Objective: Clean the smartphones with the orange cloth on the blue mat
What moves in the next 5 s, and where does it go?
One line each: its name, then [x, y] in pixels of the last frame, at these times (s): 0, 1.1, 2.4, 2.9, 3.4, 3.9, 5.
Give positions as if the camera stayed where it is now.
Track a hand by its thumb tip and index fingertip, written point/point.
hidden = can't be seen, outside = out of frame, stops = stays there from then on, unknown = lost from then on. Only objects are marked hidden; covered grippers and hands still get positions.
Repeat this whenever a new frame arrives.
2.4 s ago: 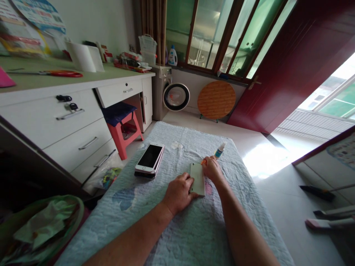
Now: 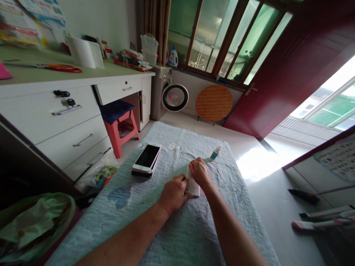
orange cloth: [192, 166] [188, 169] [189, 176] [195, 166] [192, 182] [193, 169] [196, 169]
right hand: [192, 165]/[190, 168] [189, 166]/[187, 170] [190, 175]/[186, 177] [196, 164]/[193, 165] [194, 182]/[191, 186] [194, 170]/[191, 171] [198, 168]/[195, 170]

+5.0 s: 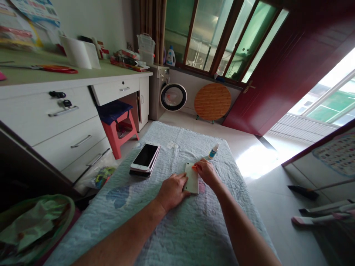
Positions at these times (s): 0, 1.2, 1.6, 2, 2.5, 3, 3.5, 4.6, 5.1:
orange cloth: [195, 168] [187, 164] [189, 172] [191, 180] [195, 193] [190, 193] [191, 194] [186, 192] [198, 193]
left hand: [190, 193]/[190, 181] [190, 194]/[189, 180] [189, 193]/[187, 170] [186, 191]/[187, 165] [181, 192]/[190, 180] [183, 187]/[191, 181] [183, 188]/[191, 182] [183, 188]/[192, 179] [180, 189]/[190, 180]
right hand: [197, 167]/[193, 169] [187, 163]/[186, 164] [185, 168]/[185, 172] [184, 185]/[184, 188] [196, 194]/[195, 197] [191, 193]/[189, 194] [191, 193]/[191, 194] [186, 191]/[183, 190] [199, 194]/[199, 194]

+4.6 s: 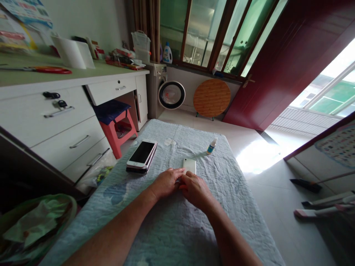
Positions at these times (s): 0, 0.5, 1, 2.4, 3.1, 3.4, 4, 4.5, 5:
orange cloth: [183, 187] [195, 188] [200, 173] [204, 172] [211, 176] stops
left hand: [181, 184]/[189, 175] [178, 185]/[188, 176] [185, 190]/[188, 173] [183, 172]/[183, 166] [182, 171]/[184, 167] [183, 169]/[185, 164] [180, 168]/[179, 161] [173, 160]/[174, 161] [175, 161]/[174, 165]
right hand: [184, 186]/[180, 185] [197, 189]/[197, 189] [200, 172]/[200, 171] [201, 169]/[198, 170] [186, 178]/[188, 175] [186, 178]/[189, 175] [197, 172]/[193, 176] [196, 172]/[190, 173] [182, 183]/[188, 166]

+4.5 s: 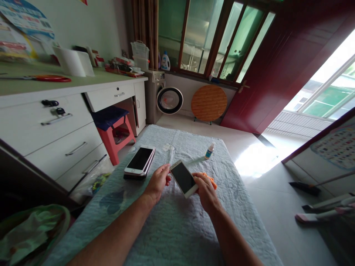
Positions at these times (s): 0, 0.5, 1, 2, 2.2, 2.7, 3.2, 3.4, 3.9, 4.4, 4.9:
white smartphone: [184, 178] [182, 178] [188, 175] [223, 171] [223, 172] stops
orange cloth: [209, 181] [209, 181] [209, 181] [209, 181] [209, 181] [209, 181] [209, 181] [209, 181] [203, 179] [200, 179] [199, 179]
left hand: [172, 165]/[172, 167] [173, 166]/[172, 171] [173, 166]/[175, 169] [180, 172]/[179, 172] [180, 173]/[179, 172] [179, 174]/[178, 172] [180, 174]/[179, 172] [179, 173]/[178, 171] [166, 164]/[167, 160] [151, 159]/[144, 150] [149, 159]/[143, 151]
right hand: [195, 178]/[188, 179] [180, 190]/[187, 172] [188, 183]/[193, 168] [218, 172]/[227, 172] [218, 173]/[227, 174] [218, 175]/[228, 175] [217, 174]/[226, 173] [215, 172]/[222, 167] [200, 179]/[199, 180] [197, 179]/[198, 182] [196, 178]/[198, 183]

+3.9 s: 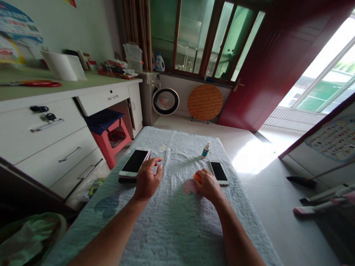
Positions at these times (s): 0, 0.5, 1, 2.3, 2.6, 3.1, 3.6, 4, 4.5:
orange cloth: [199, 178] [196, 178] [195, 178] [194, 178] [194, 178] [195, 177] [189, 175] [183, 180] [184, 175]
white smartphone with pink edge: [135, 162] [137, 161] [137, 161] [137, 158] [163, 164] [177, 175] [180, 178] stops
left hand: [161, 165]/[163, 161] [146, 160]/[139, 152] [144, 161]/[138, 153] [138, 156]/[136, 147] [156, 161]/[161, 155] [169, 171]/[175, 165] [172, 174]/[176, 169] [173, 176]/[177, 170] [182, 187]/[181, 175]
right hand: [197, 179]/[195, 180] [194, 178]/[195, 182] [193, 177]/[195, 182] [194, 178]/[195, 182] [194, 178]/[195, 182] [195, 177]/[194, 173] [189, 175]/[190, 175] [183, 185]/[181, 181] [184, 176]/[182, 178]

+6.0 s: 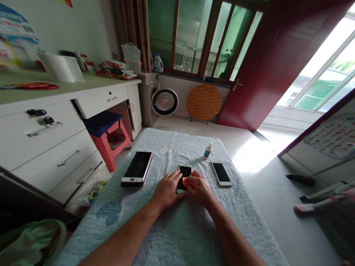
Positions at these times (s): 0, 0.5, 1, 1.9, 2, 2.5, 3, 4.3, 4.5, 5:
orange cloth: [186, 181] [189, 167] [182, 165] [187, 167] [188, 168] [187, 168] [186, 168] [185, 174] hidden hidden
right hand: [189, 184]/[183, 186] [190, 167]/[187, 169] [183, 166]/[180, 168] [188, 167]/[184, 167] [189, 167]/[185, 167] [189, 168]/[185, 168] [187, 168]/[184, 167] [187, 173]/[184, 175] stops

